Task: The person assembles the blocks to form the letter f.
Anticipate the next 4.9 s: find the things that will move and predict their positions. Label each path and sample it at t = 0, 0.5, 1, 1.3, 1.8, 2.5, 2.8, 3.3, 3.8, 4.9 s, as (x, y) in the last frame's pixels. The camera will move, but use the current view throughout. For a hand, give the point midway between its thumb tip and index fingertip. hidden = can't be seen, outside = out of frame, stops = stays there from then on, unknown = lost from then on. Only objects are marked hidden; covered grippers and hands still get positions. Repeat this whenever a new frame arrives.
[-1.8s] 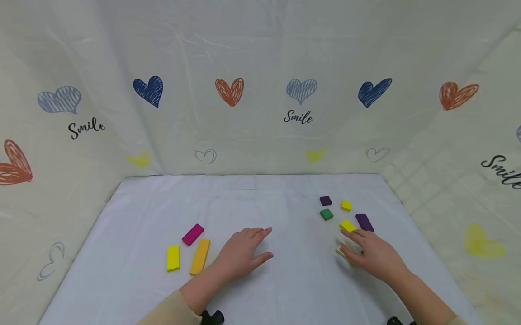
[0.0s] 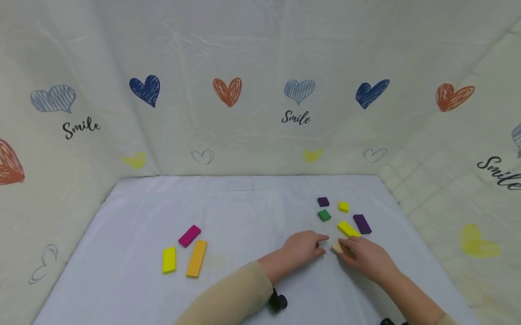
natural wood block: (339, 248) (327, 245) (305, 242) (295, 241) (281, 242) (267, 251) (268, 252) (268, 255) (267, 258) (266, 259)
left hand: (335, 247) (326, 242) (307, 240) (298, 240) (285, 241) (271, 249) (270, 248) (270, 250) (270, 252) (271, 261)
right hand: (347, 252) (334, 248) (314, 244) (304, 245) (291, 246) (275, 254) (275, 253) (277, 252) (275, 254) (275, 260)

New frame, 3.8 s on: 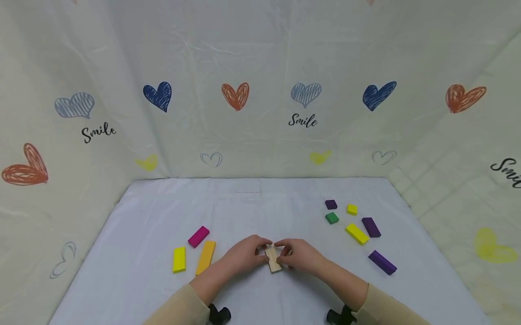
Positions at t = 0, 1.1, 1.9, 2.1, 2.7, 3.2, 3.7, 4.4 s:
left hand: (276, 254) (277, 263) (278, 263) (278, 264) (277, 263) (263, 255) (225, 249) (180, 258)

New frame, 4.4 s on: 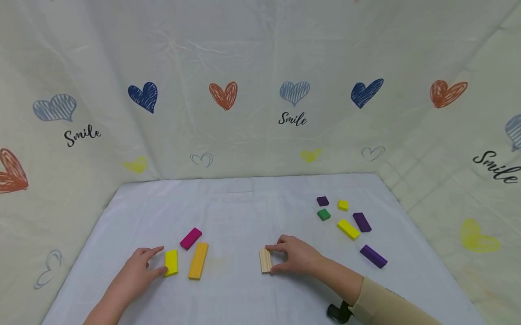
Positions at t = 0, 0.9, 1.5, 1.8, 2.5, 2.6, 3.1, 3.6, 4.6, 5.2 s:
yellow rectangular block: (171, 263) (171, 263) (172, 262) (172, 263) (168, 262) (168, 261) (162, 257) (183, 240) (250, 233) (258, 237)
left hand: (172, 261) (174, 266) (176, 265) (174, 265) (170, 264) (169, 263) (165, 259) (185, 240) (254, 232) (263, 238)

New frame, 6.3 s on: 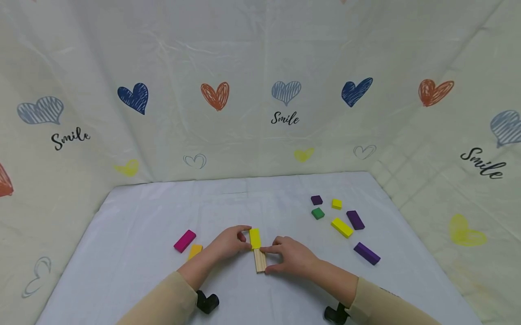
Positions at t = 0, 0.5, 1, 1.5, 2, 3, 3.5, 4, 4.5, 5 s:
left hand: (259, 239) (260, 240) (261, 240) (262, 240) (262, 241) (258, 238) (241, 235) (209, 246) (200, 258) (201, 259)
right hand: (269, 264) (269, 264) (268, 264) (268, 259) (266, 252) stops

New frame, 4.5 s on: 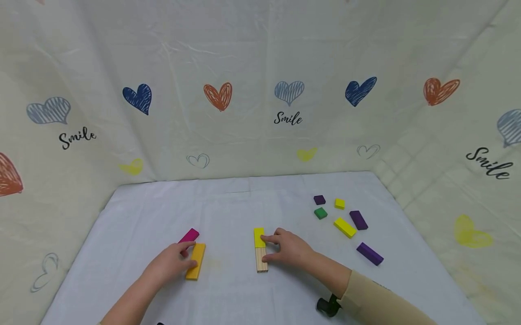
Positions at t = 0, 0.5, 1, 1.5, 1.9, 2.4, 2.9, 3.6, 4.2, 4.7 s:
long orange block: (196, 262) (196, 262) (197, 261) (199, 261) (201, 261) (202, 257) (214, 240) (239, 213) (251, 208) (257, 211)
left hand: (203, 257) (204, 257) (206, 256) (209, 255) (209, 252) (211, 248) (221, 230) (243, 205) (255, 201) (261, 204)

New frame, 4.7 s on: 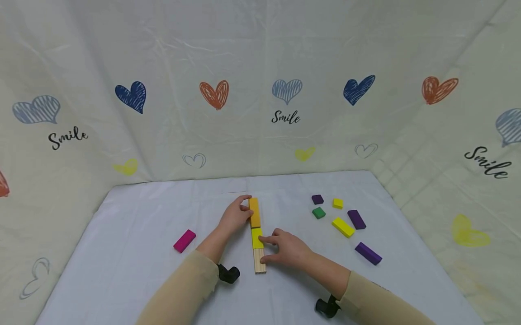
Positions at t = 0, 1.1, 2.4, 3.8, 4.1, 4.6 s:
left hand: (259, 204) (260, 208) (257, 206) (201, 230) (194, 239) (191, 242)
right hand: (266, 252) (266, 252) (266, 253) (266, 251) (267, 247) (266, 241)

